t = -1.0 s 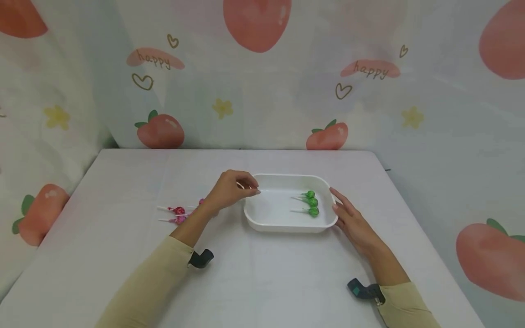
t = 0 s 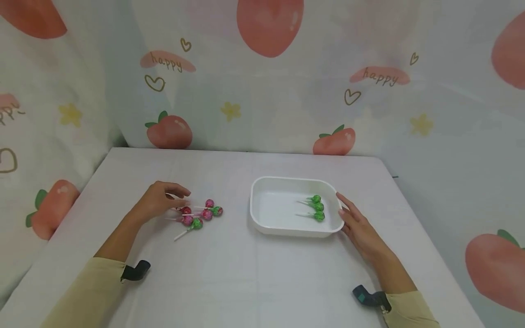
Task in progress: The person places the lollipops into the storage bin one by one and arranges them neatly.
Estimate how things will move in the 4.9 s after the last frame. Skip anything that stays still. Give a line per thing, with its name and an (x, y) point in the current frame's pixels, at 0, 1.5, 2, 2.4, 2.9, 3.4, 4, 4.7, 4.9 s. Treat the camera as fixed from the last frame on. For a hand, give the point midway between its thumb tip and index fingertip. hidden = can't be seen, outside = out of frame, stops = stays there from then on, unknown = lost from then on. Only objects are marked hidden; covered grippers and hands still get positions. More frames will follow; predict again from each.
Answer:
red lollipop: (185, 210) (184, 203) (195, 194) (208, 192) (227, 190) (246, 190) (264, 192) (281, 197) (287, 200)
left hand: (199, 199) (195, 203) (206, 195) (220, 194) (240, 192) (258, 192) (277, 194) (293, 201) (299, 203)

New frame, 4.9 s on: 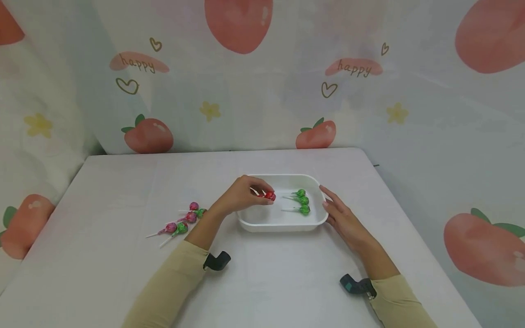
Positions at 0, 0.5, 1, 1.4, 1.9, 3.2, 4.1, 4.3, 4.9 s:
red lollipop: (269, 196) (281, 200) (293, 205) (302, 209) (308, 214) (305, 215) stops
left hand: (282, 198) (294, 202) (306, 206) (314, 212) (319, 215) (315, 216) (313, 214) (310, 213) (299, 211)

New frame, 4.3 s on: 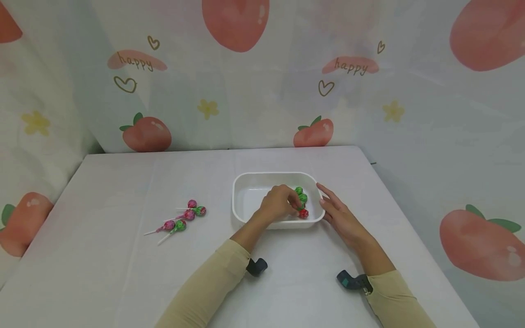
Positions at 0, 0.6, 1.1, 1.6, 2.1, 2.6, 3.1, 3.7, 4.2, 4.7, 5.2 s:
pink lollipop: (167, 226) (167, 226) (167, 226) (167, 226) (167, 226) (167, 226) (167, 226) (167, 225) (157, 222) (156, 212) (176, 201)
left hand: (307, 210) (296, 209) (287, 205) (273, 200) (232, 202) (195, 210) (183, 223) (182, 223) (173, 220) (170, 212) (190, 201)

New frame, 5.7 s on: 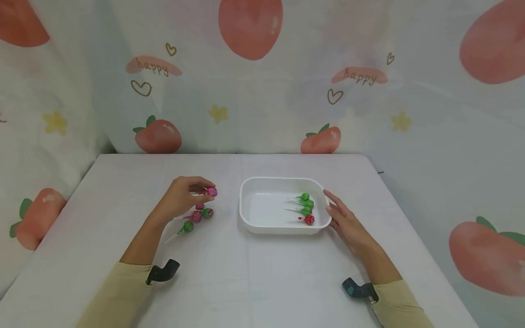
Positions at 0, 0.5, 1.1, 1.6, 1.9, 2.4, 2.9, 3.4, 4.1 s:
pink lollipop: (210, 191) (230, 193) (254, 195) (274, 201) (281, 205) (299, 209) (307, 214) (313, 221) (312, 224)
left hand: (224, 194) (244, 195) (267, 198) (287, 203) (294, 207) (311, 211) (319, 216) stops

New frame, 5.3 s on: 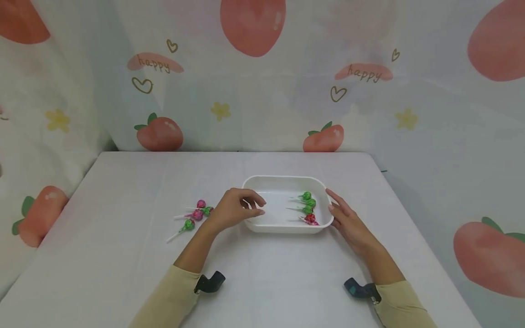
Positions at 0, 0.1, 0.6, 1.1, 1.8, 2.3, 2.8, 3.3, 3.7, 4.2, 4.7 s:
green and pink lollipop: (187, 226) (187, 226) (187, 226) (187, 226) (189, 226) (190, 227) (189, 226) (191, 211) (203, 202) (222, 194) (243, 190)
left hand: (273, 208) (267, 206) (219, 213) (199, 223) (200, 226) (203, 228) (202, 228) (205, 213) (216, 204) (235, 197) (255, 193)

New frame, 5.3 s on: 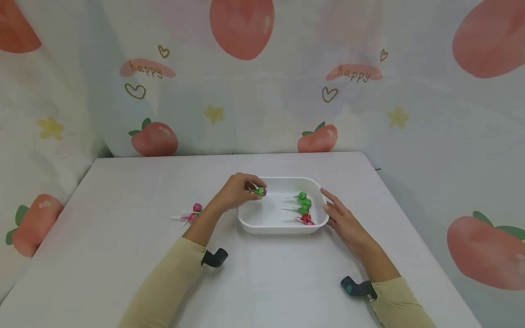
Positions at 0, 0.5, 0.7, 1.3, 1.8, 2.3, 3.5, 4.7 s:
green and pink lollipop: (260, 191) (269, 191) stops
left hand: (272, 194) (282, 193) (282, 193) (283, 195) (282, 195) (282, 194) (238, 191) (208, 201)

